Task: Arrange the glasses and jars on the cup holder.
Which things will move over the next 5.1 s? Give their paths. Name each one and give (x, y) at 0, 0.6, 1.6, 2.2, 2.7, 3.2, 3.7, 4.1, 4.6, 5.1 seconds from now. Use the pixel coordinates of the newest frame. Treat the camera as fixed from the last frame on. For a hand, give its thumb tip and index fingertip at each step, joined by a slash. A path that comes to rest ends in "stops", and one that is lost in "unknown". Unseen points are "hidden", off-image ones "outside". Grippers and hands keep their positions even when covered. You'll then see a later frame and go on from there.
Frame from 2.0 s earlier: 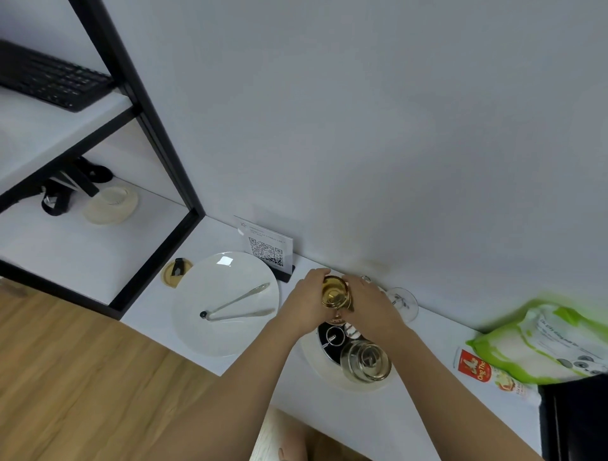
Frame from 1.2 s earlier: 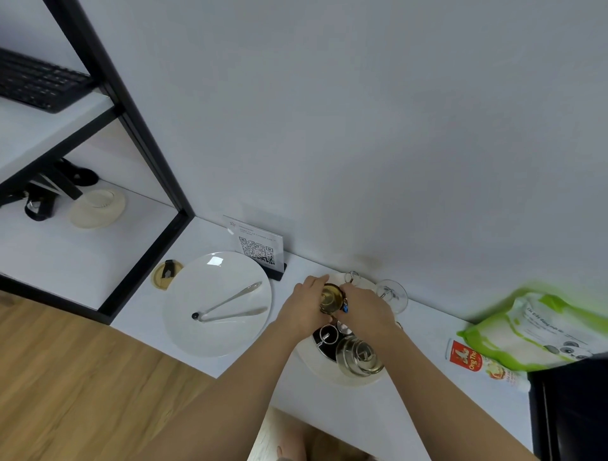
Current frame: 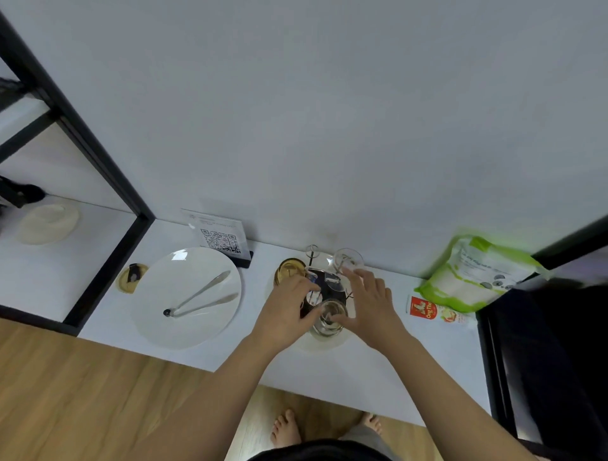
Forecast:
left hand: (323, 305)/(319, 286) (333, 329)/(323, 292) (332, 325)/(327, 296) (335, 321)/(325, 291) (335, 324)/(324, 292) (336, 324)/(325, 291) (308, 299)/(295, 280) (289, 290)/(279, 267) (295, 300)/(288, 258) (291, 296)/(290, 263)
right hand: (330, 316)/(344, 269) (333, 329)/(340, 298) (334, 324)/(343, 294) (336, 323)/(345, 294) (334, 325)/(344, 295) (334, 325)/(345, 295) (346, 288)/(344, 275) (312, 272)/(314, 256) (312, 279)/(310, 270) (306, 278)/(307, 271)

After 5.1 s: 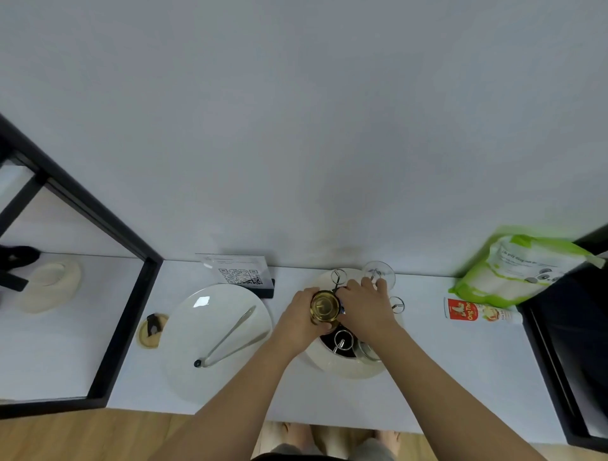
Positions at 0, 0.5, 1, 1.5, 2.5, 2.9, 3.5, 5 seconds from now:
amber glass cup: (325, 308) (325, 308) (324, 308) (323, 308) (326, 322) stops
left hand: (332, 328)/(322, 292) (331, 330)/(321, 292) (331, 329)/(319, 292) (336, 325)/(319, 279) (366, 284)/(367, 274) (364, 286)/(362, 262) (364, 290)/(359, 263) (359, 268)/(355, 250)
right hand: (344, 307)/(343, 298) (343, 307)/(343, 300) (341, 307)/(341, 299) (339, 309)/(343, 280) (373, 292)/(386, 275) (374, 293)/(389, 270) (371, 294)/(381, 270) (389, 281)/(390, 267)

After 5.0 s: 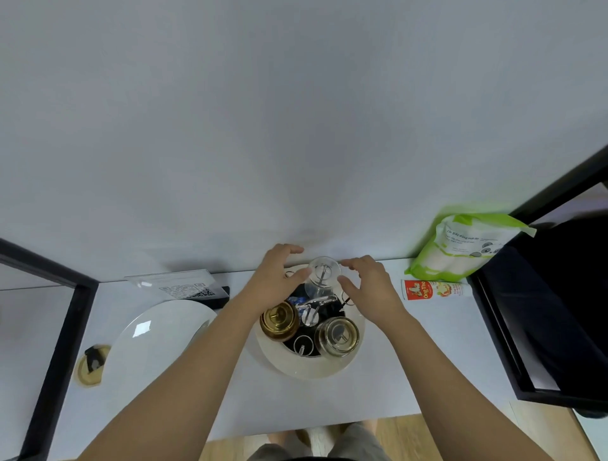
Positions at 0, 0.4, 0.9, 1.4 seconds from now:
left hand: (309, 268)/(303, 249) (311, 312)/(310, 300) (304, 301)/(308, 297) (304, 301)/(308, 296)
right hand: (341, 277)/(341, 262) (321, 303)/(318, 295) (331, 299)/(322, 294) (330, 301)/(322, 295)

